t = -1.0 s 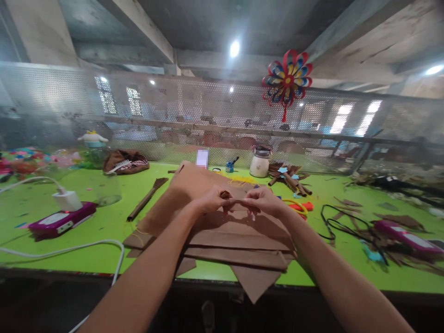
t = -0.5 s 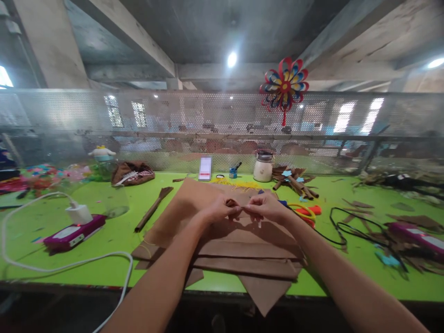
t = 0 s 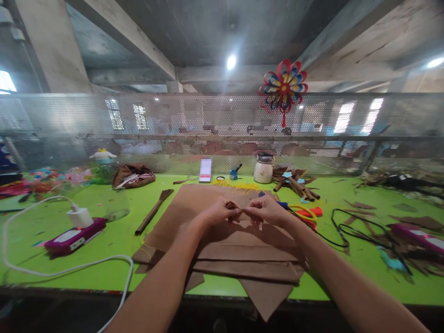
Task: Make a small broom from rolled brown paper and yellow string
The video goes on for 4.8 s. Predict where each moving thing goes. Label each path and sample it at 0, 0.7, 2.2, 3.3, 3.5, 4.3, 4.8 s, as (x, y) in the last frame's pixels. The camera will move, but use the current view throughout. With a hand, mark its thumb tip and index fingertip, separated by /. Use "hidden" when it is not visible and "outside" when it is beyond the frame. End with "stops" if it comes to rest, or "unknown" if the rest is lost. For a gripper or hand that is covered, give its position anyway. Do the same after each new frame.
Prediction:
folded brown paper strip: (241, 211) (246, 196) (241, 201) (243, 207) stops
rolled brown paper tube: (230, 205) (222, 198) (225, 197) (231, 206) stops
left hand: (243, 213)/(237, 220) (235, 202)/(235, 207) (239, 201)/(237, 205) (243, 212)/(239, 217) (245, 212)/(243, 217) (244, 215)/(241, 220) (243, 212)/(239, 219)
right hand: (245, 210)/(251, 219) (261, 188)/(250, 193) (246, 207)/(245, 209) (250, 210)/(248, 211) stops

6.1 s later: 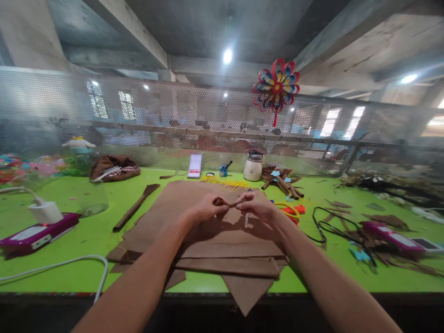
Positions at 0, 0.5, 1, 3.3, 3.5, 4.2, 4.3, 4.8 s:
folded brown paper strip: (234, 204) (229, 217) (229, 215) (231, 203) (230, 204) stops
left hand: (233, 208)/(230, 214) (232, 212)/(221, 221) (232, 212)/(224, 219) (231, 205)/(233, 209) (229, 207)/(229, 212) stops

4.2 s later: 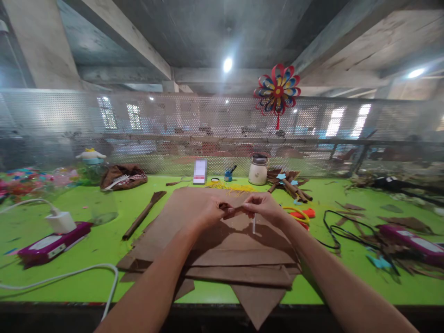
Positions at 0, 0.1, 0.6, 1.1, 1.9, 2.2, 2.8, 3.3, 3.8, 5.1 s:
folded brown paper strip: (237, 209) (237, 210) (237, 212) (236, 216) (238, 213) (237, 210) (241, 204) (244, 199) (239, 201) (238, 209)
rolled brown paper tube: (223, 206) (224, 208) (225, 208) (226, 210) (223, 207) (220, 204) (216, 200) (218, 201) (215, 199) (224, 206)
left hand: (234, 212)/(232, 216) (233, 212)/(233, 215) (233, 213)/(233, 215) (231, 216)/(234, 218) (232, 215)/(231, 219) (232, 211)/(229, 218) (232, 205)/(227, 213) (233, 205)/(232, 210) (229, 198)/(229, 204) (241, 211)/(240, 214)
right hand: (243, 206)/(245, 210) (242, 207)/(245, 212) (242, 209)/(246, 214) (241, 214)/(242, 218) (246, 213)/(248, 218) (247, 209)/(248, 215) (254, 190)/(247, 201) (245, 210)/(238, 200) (245, 205)/(242, 207) (244, 211)/(242, 208)

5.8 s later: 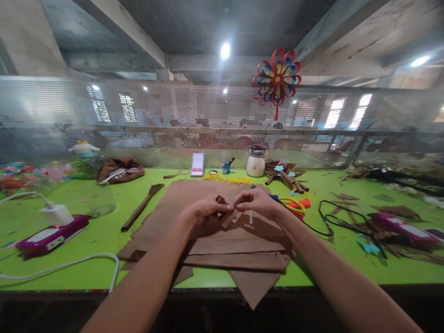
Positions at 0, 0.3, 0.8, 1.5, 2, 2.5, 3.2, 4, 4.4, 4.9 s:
folded brown paper strip: (230, 216) (230, 215) (231, 214) (234, 208) (235, 205) (235, 204) (236, 203) (235, 203) (236, 204) (233, 206)
right hand: (238, 209)/(235, 206) (240, 210)/(235, 205) (241, 210)/(236, 207) (241, 207)/(237, 204) (241, 206)/(236, 202) (243, 200)/(240, 195) (236, 198)/(239, 205) (237, 198)/(241, 206) (235, 203)/(237, 208) (236, 202)/(241, 209)

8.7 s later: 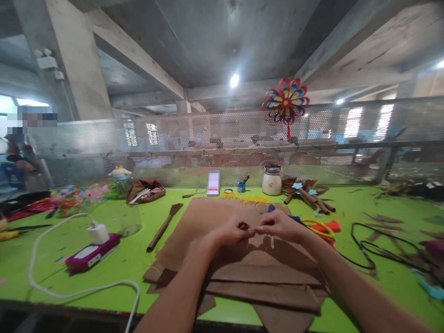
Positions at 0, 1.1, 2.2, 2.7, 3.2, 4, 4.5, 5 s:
folded brown paper strip: (254, 231) (254, 226) (255, 215) (257, 228) (251, 217) (253, 219) stops
rolled brown paper tube: (243, 227) (240, 221) (236, 214) (235, 214) (235, 213) (239, 215) stops
left hand: (256, 234)/(251, 242) (253, 228)/(246, 239) (249, 219)/(246, 228) unknown
right hand: (258, 231)/(259, 236) (263, 225)/(267, 231) (264, 211)/(264, 215) (261, 226)/(263, 228) (260, 220)/(254, 219) (253, 216)/(258, 223) (259, 211)/(259, 215) (261, 223)/(258, 220)

